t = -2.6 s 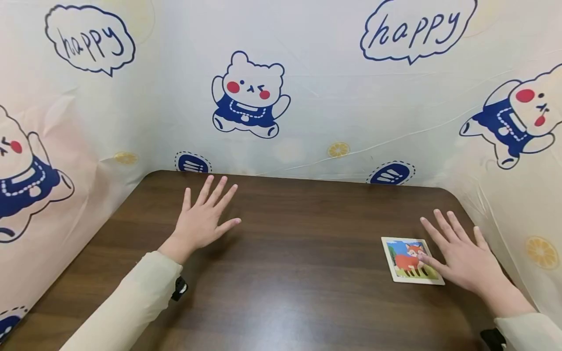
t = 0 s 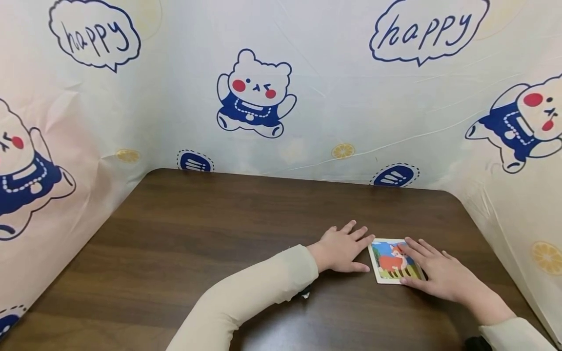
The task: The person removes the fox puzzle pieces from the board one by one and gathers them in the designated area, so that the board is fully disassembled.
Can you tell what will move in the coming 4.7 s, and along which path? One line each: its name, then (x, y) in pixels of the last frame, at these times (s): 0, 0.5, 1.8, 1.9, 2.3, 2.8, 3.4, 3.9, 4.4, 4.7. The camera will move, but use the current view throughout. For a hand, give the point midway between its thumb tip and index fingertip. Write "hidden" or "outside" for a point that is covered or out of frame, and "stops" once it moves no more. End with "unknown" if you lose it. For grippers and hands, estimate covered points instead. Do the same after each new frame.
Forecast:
fox puzzle board: (394, 261) (390, 262) (358, 255) (355, 254) (343, 254) (329, 253) (315, 253) stops
right hand: (391, 264) (385, 264) (355, 257) (353, 257) (345, 258) (331, 256) (319, 255) (307, 239) (296, 239) (294, 241)

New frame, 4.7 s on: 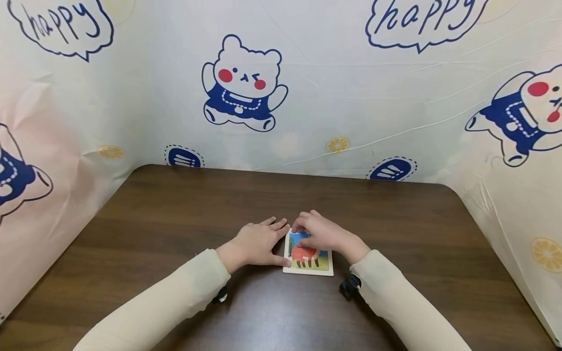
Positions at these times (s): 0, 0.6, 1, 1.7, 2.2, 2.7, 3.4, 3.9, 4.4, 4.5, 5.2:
blue and green corner puzzle piece: (296, 239) (296, 238) (296, 238) (296, 237) (303, 233) (321, 228) (344, 228) (351, 231) stops
right hand: (287, 241) (288, 240) (287, 238) (287, 233) (293, 226) (312, 223) (335, 223) (342, 225) (343, 225) (343, 225) (324, 224)

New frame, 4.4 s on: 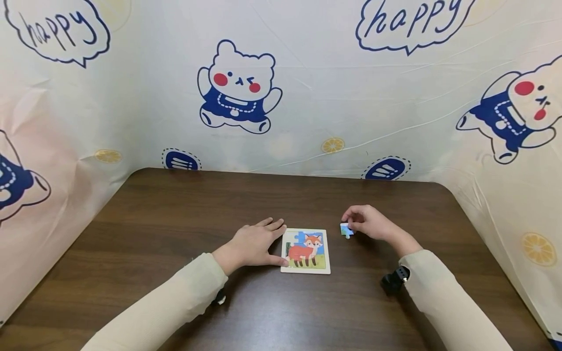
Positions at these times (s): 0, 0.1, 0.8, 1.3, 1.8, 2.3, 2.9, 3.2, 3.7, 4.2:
right hand: (339, 224) (339, 224) (320, 224) (297, 233) (292, 240) (291, 241) (291, 241) (291, 240) (292, 238) (293, 234)

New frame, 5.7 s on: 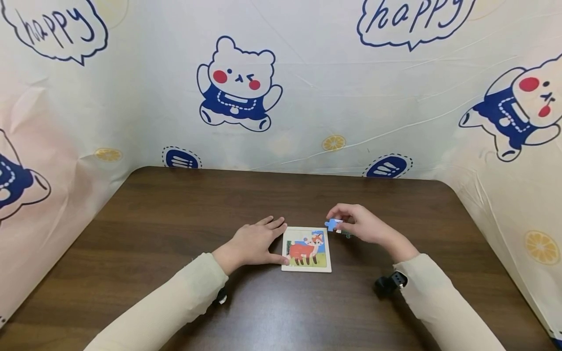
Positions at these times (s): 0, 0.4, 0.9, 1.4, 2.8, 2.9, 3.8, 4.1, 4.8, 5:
blue puzzle piece with fox ear: (334, 225) (346, 224) (361, 225) (367, 228) stops
right hand: (324, 224) (336, 222) (352, 222) (359, 226) (342, 224) (336, 225) (307, 239) (306, 242) (304, 240) (304, 234)

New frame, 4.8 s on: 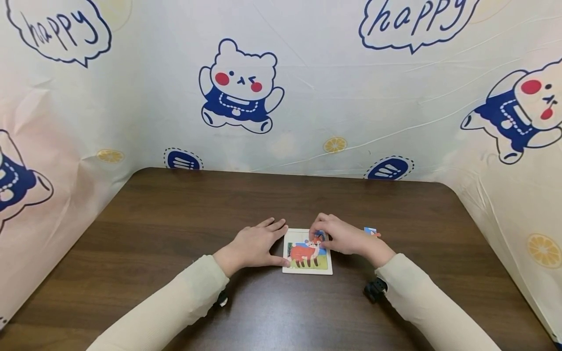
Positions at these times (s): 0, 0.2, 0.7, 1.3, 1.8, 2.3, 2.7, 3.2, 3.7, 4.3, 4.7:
fox face corner puzzle piece: (319, 238) (319, 238) (317, 237) (323, 235) (335, 230) (348, 228) (362, 227) (379, 228) (390, 230) stops
right hand: (306, 242) (305, 236) (305, 237) (311, 233) (324, 228) (338, 225) (351, 225) (369, 224) (379, 226) (382, 230) (381, 231)

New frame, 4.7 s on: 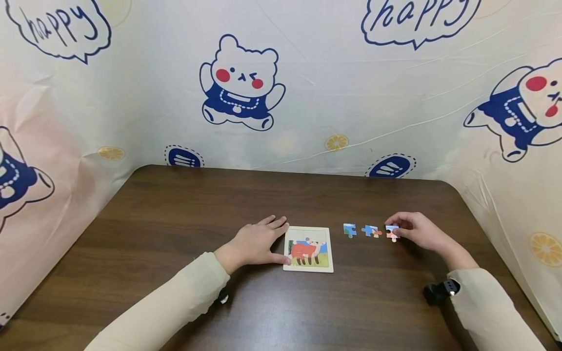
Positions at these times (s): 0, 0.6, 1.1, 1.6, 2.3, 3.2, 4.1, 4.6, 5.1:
right hand: (383, 229) (384, 225) (354, 222) (322, 225) (295, 232) (292, 245) (291, 244) (291, 244) (300, 240)

